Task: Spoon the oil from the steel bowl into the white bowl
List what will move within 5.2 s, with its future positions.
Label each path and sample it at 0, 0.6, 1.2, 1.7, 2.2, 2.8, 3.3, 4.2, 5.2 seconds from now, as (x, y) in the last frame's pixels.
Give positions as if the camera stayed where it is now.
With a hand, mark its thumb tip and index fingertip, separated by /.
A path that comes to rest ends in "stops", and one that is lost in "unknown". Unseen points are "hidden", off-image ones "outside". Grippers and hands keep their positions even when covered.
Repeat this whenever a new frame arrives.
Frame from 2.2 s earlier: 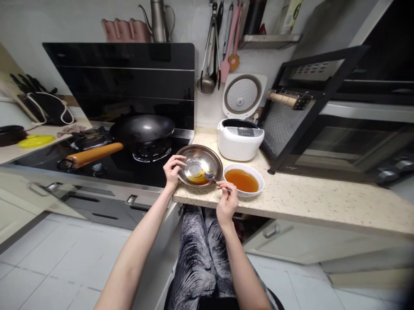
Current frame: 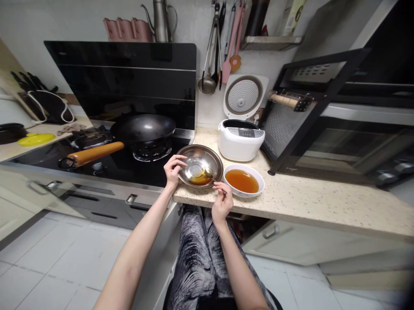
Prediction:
metal spoon: (212, 180) (227, 177) (240, 179) (237, 179) (235, 179) (211, 184) stops
right hand: (222, 189)/(216, 189) (240, 190)/(234, 189) (245, 190)/(242, 189) (236, 194)/(230, 188) (244, 195)/(240, 193) (219, 188)/(214, 188) (218, 188)/(213, 188) (219, 190)/(214, 191) (223, 191)/(217, 192)

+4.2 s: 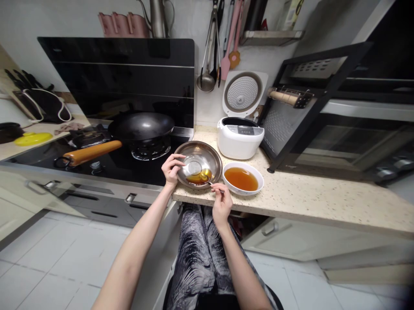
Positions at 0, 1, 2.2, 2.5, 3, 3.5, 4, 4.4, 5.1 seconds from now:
metal spoon: (210, 182) (211, 182) (215, 178) (217, 177) (237, 175) (239, 176) (237, 177) (231, 177) (209, 183)
left hand: (179, 168)/(185, 167) (179, 167)/(186, 167) (179, 167)/(186, 167) (179, 167)/(186, 167) (179, 167)/(186, 167) (179, 167)/(186, 167) (179, 167)/(186, 167) (179, 166)/(184, 160) (179, 167)/(184, 159)
right hand: (218, 189)/(213, 189) (222, 189)/(216, 190) (228, 184)/(222, 185) (230, 184)/(225, 185) (252, 185)/(246, 184) (240, 190)/(236, 187) (237, 193)/(229, 189) (241, 194)/(237, 191) (218, 190)/(213, 191)

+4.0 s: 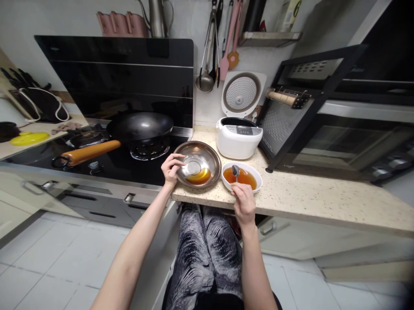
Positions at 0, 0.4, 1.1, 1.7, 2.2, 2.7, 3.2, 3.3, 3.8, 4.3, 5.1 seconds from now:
metal spoon: (236, 177) (230, 177) (208, 183) (208, 184) (209, 183) (212, 182) (214, 180) (215, 180) (216, 180) (223, 175) (240, 179)
right hand: (236, 193)/(228, 188) (240, 193)/(236, 190) (217, 190)/(212, 191) (218, 189)/(212, 190) (218, 189)/(213, 191) (223, 189)/(217, 190) (226, 188)/(221, 189) (226, 188)/(221, 188) (228, 187)/(223, 188) (236, 183)/(231, 184) (246, 190)/(242, 187)

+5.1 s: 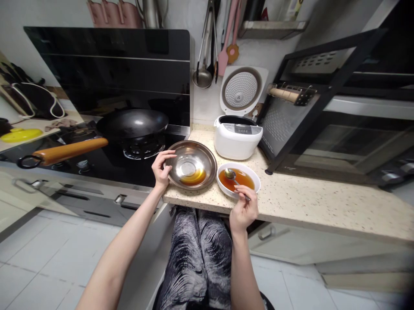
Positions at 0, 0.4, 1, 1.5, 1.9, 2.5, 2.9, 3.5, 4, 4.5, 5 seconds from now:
metal spoon: (235, 182) (238, 180) (214, 183) (202, 184) (202, 185) (202, 184) (202, 184) (203, 185) (206, 182) (219, 179) (234, 181)
right hand: (242, 193)/(237, 191) (238, 196)/(232, 191) (223, 195)/(217, 195) (210, 190)/(205, 192) (211, 191)/(205, 192) (211, 191)/(205, 192) (211, 192)/(206, 193) (214, 193)/(208, 195) (219, 191)/(214, 192) (232, 190)/(227, 190) (241, 193)/(237, 191)

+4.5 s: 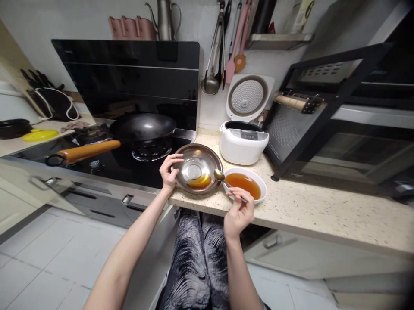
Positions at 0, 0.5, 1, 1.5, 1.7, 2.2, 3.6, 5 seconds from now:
metal spoon: (225, 183) (240, 186) (238, 186) (233, 186) (217, 191) (207, 189) (207, 190) (215, 186)
right hand: (239, 195)/(234, 195) (248, 198)/(243, 196) (238, 200)/(231, 194) (244, 205)/(240, 202) (226, 201)/(222, 201) (217, 196)/(212, 196) (217, 196)/(211, 197) (227, 196)/(222, 196)

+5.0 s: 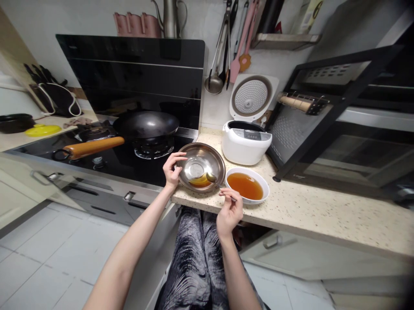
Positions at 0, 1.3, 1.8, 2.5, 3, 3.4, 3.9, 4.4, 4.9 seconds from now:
metal spoon: (217, 185) (243, 185) (239, 185) (224, 186) (213, 187) (212, 187) (212, 187) (212, 188) (214, 185)
right hand: (229, 195)/(224, 195) (247, 199)/(242, 196) (239, 201)/(231, 195) (233, 198)/(228, 198) (221, 194)/(216, 195) (222, 193)/(217, 191) (221, 193)/(216, 195) (223, 194)/(217, 196) (227, 195)/(221, 196)

